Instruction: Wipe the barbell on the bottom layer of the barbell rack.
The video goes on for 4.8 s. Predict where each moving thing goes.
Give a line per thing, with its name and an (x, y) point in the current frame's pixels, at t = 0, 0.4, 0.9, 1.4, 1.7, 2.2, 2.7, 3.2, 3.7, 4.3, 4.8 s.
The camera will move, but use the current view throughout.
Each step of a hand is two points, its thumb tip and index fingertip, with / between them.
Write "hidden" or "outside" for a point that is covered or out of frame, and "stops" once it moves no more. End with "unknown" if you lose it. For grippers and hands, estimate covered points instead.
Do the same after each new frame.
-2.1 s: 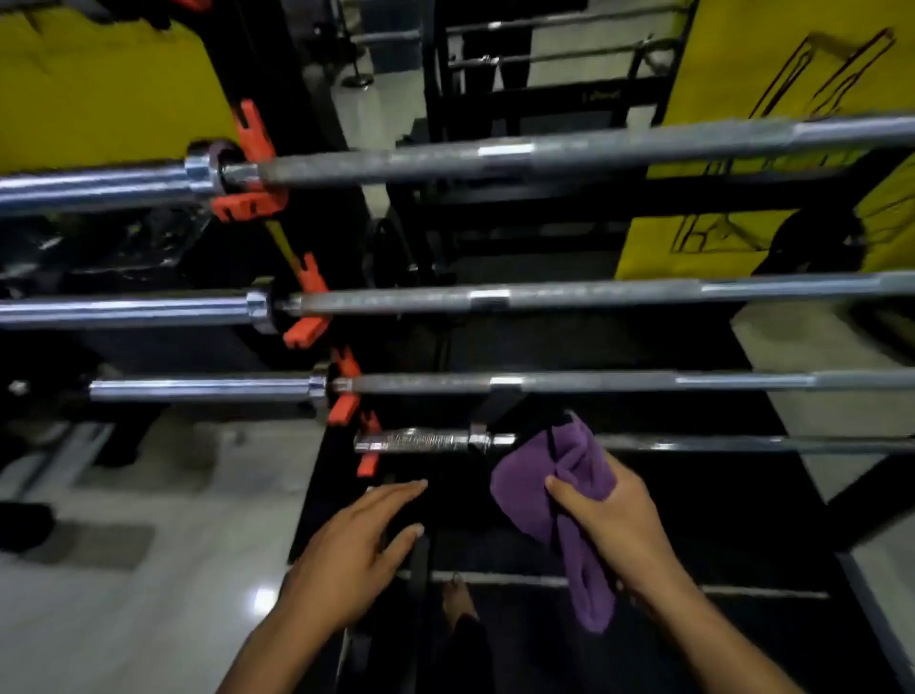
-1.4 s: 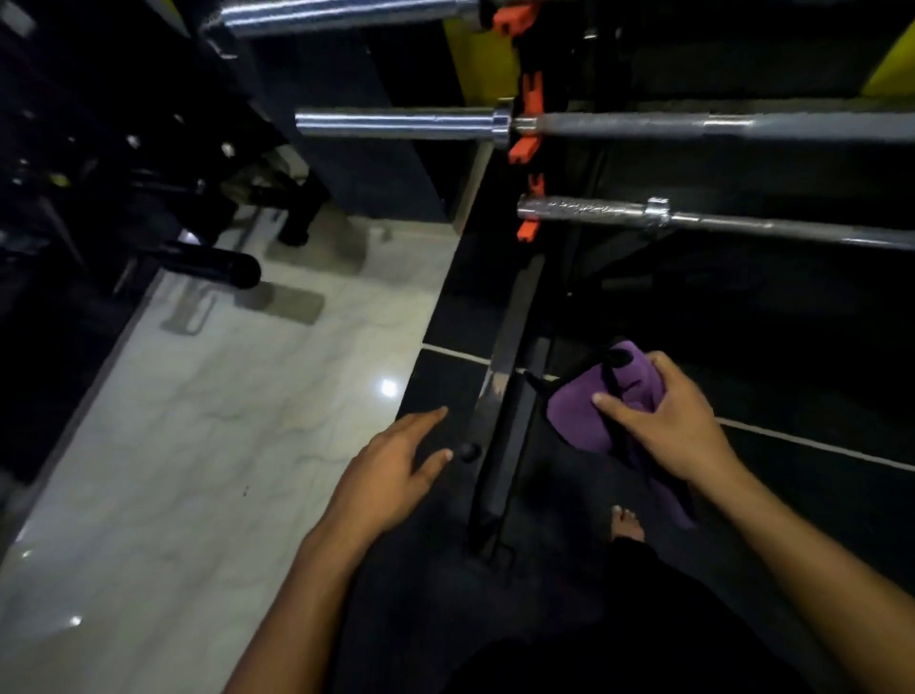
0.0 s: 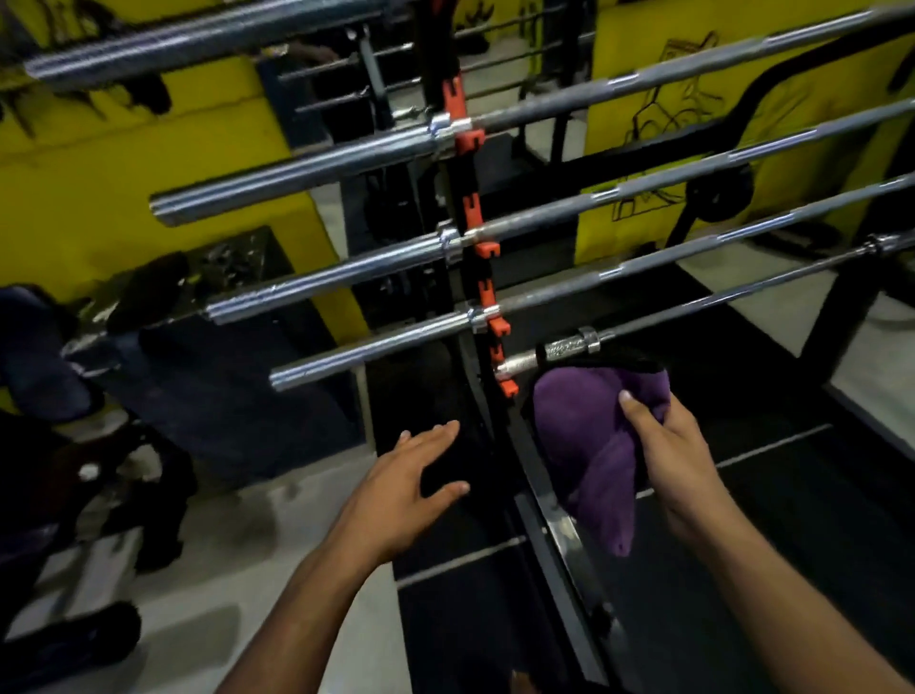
purple cleaning cloth: (593, 436) (574, 342) (572, 250) (565, 181) (569, 192) (521, 214) (497, 215) (527, 210) (567, 197) (613, 215) (669, 234)
left hand: (468, 476)/(457, 410) (434, 365)/(432, 310) (432, 256)/(444, 221) (461, 218)/(475, 194) (458, 229)/(473, 198) (444, 242)/(457, 220) (447, 245)/(459, 219) (445, 241)/(455, 211) (455, 227)/(467, 209) (620, 196)/(626, 186) (667, 141)/(706, 109)
right hand: (625, 389)/(612, 379) (589, 310)/(595, 305) (593, 202)/(594, 213) (553, 193)/(574, 182) (550, 199)/(570, 190) (513, 221)/(521, 209) (484, 229)/(492, 218) (507, 230)/(515, 212) (568, 208)/(563, 193) (662, 239)/(671, 243) (700, 234)/(683, 224)

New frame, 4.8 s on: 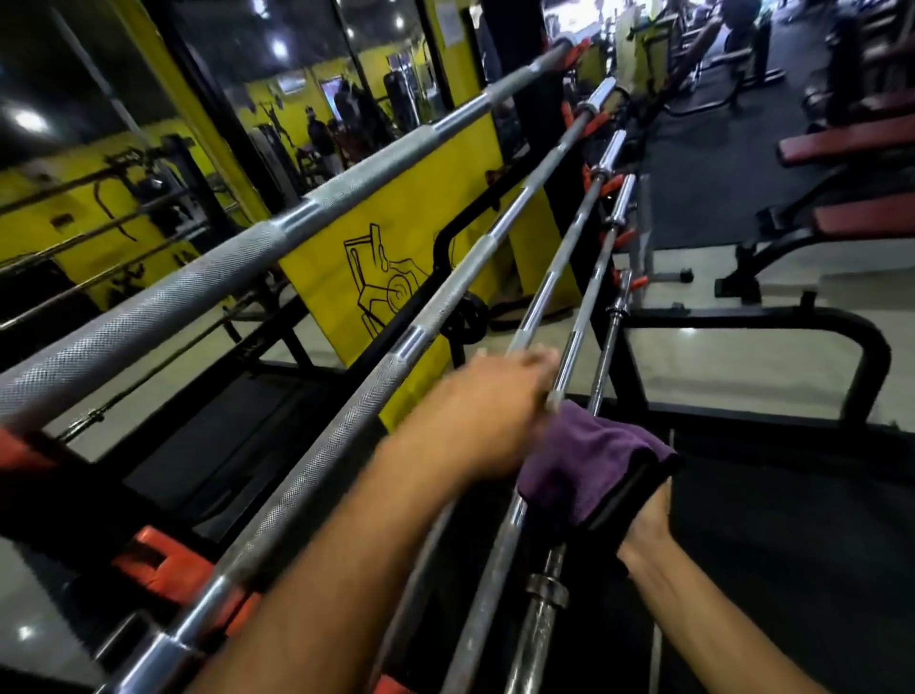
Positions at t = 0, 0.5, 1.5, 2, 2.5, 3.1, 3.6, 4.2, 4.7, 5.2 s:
purple cleaning cloth: (593, 465) (527, 417) (500, 382) (478, 431) (507, 358) (499, 480) (424, 536) (456, 484) (412, 587) (464, 489)
left hand: (553, 399)/(557, 340) (459, 329)/(453, 270) (452, 312)/(451, 266) (451, 310)/(452, 268) (451, 308)/(456, 268) (388, 424)/(409, 360) (300, 505)/(344, 425) (301, 499)/(343, 417) (304, 499)/(345, 415) (289, 502)/(348, 422)
right hand: (623, 445)/(601, 448) (544, 379)/(514, 383) (510, 346)/(500, 358) (482, 394)/(470, 406) (515, 336)/(510, 346) (505, 424)/(493, 440) (451, 487)/(423, 506) (487, 457)/(461, 452) (436, 527)/(433, 528) (479, 446)/(456, 470)

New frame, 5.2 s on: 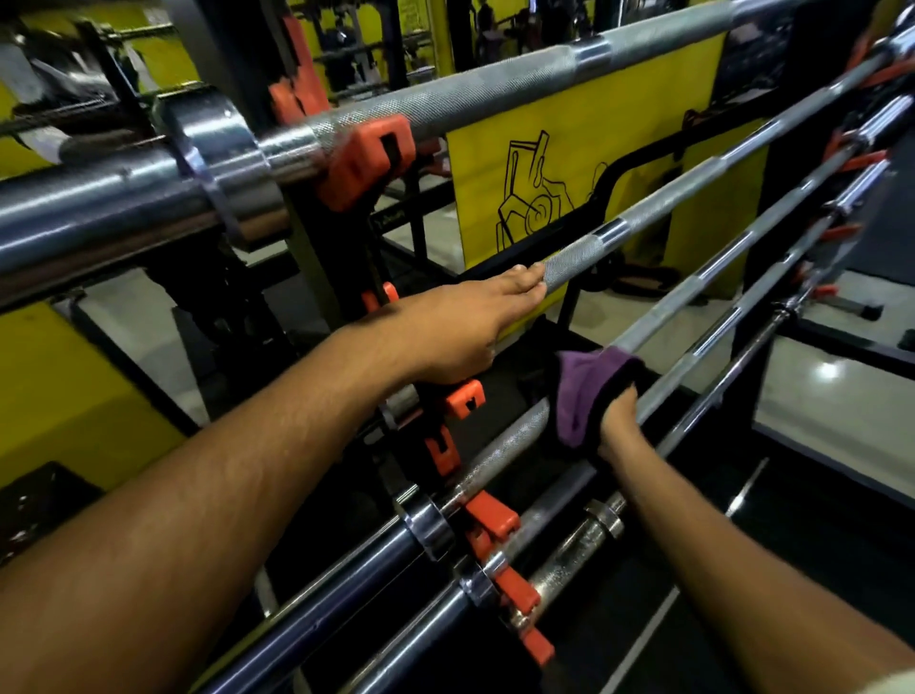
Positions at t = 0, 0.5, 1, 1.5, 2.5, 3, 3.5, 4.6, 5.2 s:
purple cleaning cloth: (589, 392) (534, 501) (467, 525) (381, 559) outside outside outside (391, 675) (421, 528)
left hand: (477, 321)/(548, 275) (392, 548)/(436, 487) (289, 680)/(318, 583) outside/(288, 607) outside/(288, 611) outside/(289, 604) outside/(291, 602) outside/(241, 672) outside
right hand: (620, 361)/(589, 373) (512, 496)/(510, 468) (461, 544)/(435, 499) (365, 547)/(377, 494) (487, 622)/(477, 593) unknown

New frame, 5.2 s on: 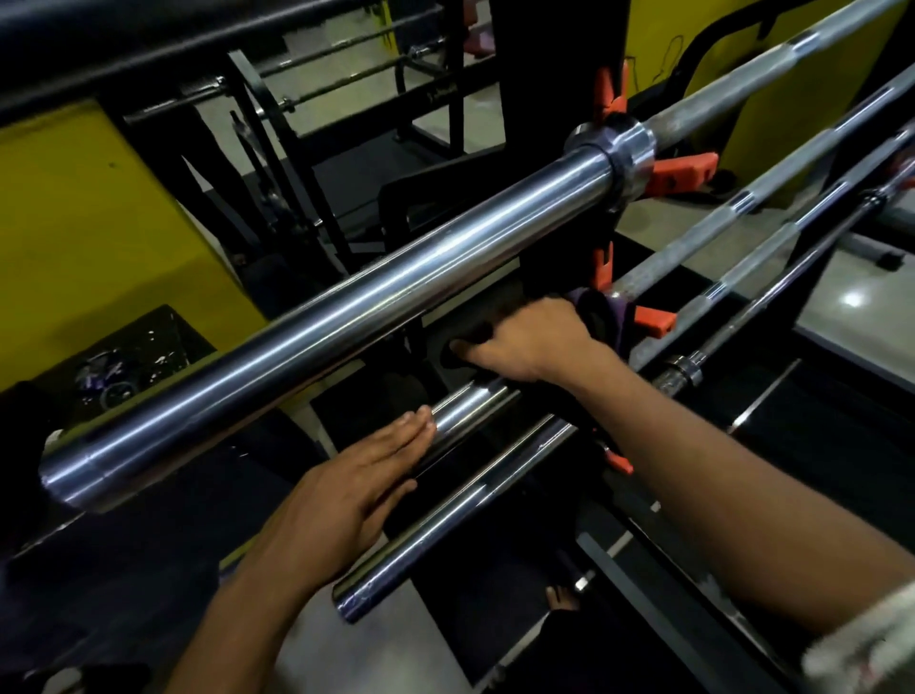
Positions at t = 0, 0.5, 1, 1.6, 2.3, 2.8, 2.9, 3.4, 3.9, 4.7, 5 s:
purple cleaning cloth: (598, 318) (595, 332) (557, 377) (489, 432) (539, 394) (370, 494) (355, 509) (361, 504) (481, 445) (397, 486) (412, 478)
left hand: (410, 494)/(435, 424) (410, 494)/(435, 423) (409, 490)/(432, 423) (410, 492)/(432, 422) (346, 543)/(357, 466) (205, 469)/(243, 348) (212, 451)/(251, 344) (203, 433)/(238, 339) (218, 430)/(254, 344) (215, 430)/(249, 343) (209, 431)/(239, 342)
right hand: (453, 342)/(501, 336) (479, 335)/(517, 349) (537, 371)/(566, 359) (568, 358)/(497, 362) (506, 431)/(523, 366) (263, 530)/(303, 483) (259, 546)/(295, 490) (262, 530)/(297, 484) (549, 405)/(504, 390) (466, 448)/(400, 435) (482, 433)/(428, 418)

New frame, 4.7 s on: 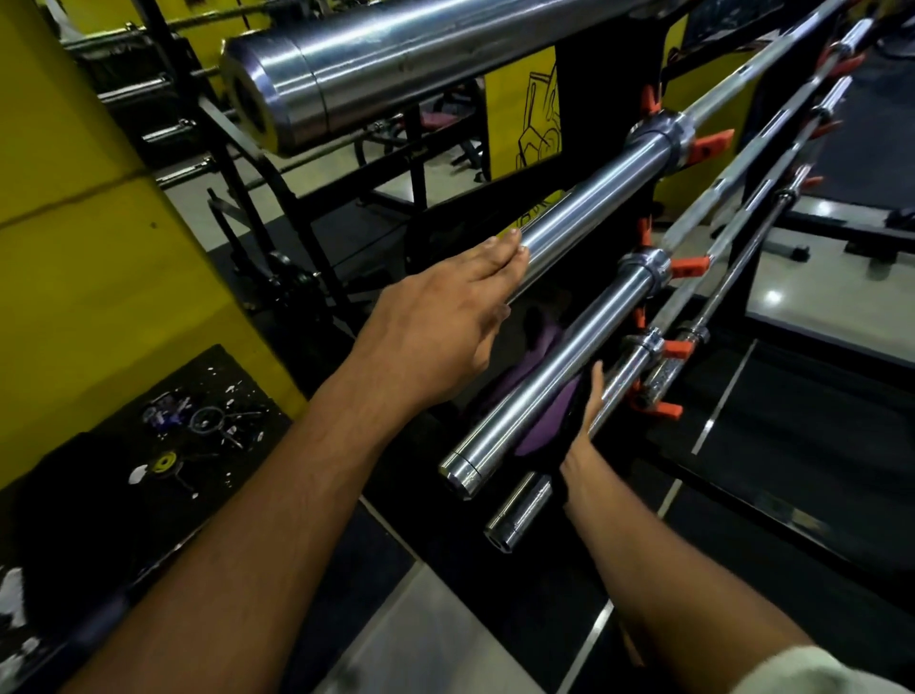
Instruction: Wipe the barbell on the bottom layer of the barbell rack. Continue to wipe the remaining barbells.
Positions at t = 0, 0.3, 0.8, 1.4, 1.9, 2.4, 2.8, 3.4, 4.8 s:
purple cleaning cloth: (540, 408) (551, 399) (433, 576) (516, 429) (508, 430) (641, 488) outside outside outside
left hand: (505, 299)/(531, 231) (507, 296)/(531, 228) (505, 291)/(530, 226) (507, 291)/(529, 225) (506, 292)/(530, 227) (513, 293)/(536, 229) (904, 505)/(914, 434) outside outside
right hand: (592, 365)/(539, 363) (609, 344)/(555, 348) (499, 458)/(462, 470) (450, 498)/(421, 467) (482, 509)/(445, 505) (654, 529)/(629, 458) outside outside outside

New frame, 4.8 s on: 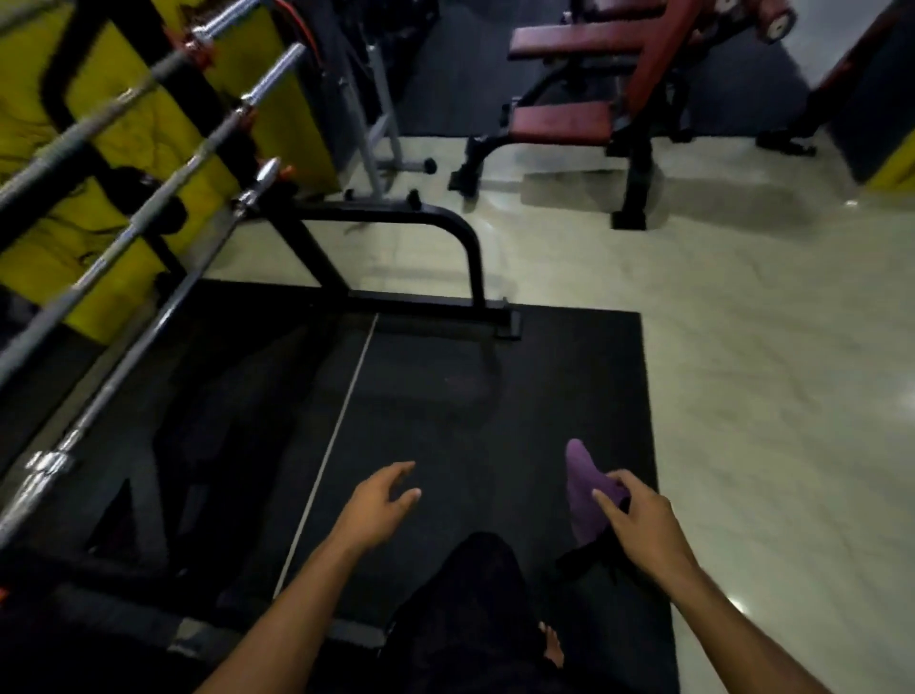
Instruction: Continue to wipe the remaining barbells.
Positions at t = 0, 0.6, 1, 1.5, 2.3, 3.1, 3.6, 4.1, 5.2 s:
purple cleaning cloth: (590, 498) (424, 325) (376, 254) (333, 160) (277, 65) (299, 51) (298, 37) (305, 48) (311, 56)
left hand: (414, 490)/(410, 463) (352, 385)/(338, 371) (344, 273)/(318, 240) (313, 171)/(309, 167) (285, 66)/(279, 65) (245, 7)/outside (251, 25)/(248, 4) (250, 22)/(248, 1) (251, 17)/outside
right hand: (588, 491)/(591, 485) (430, 315)/(423, 311) (381, 235)/(373, 234) (340, 148)/(329, 144) (293, 67)/(279, 88) (304, 33)/(299, 42) (280, 42)/(284, 41) (289, 60)/(291, 54) (310, 44)/(300, 57)

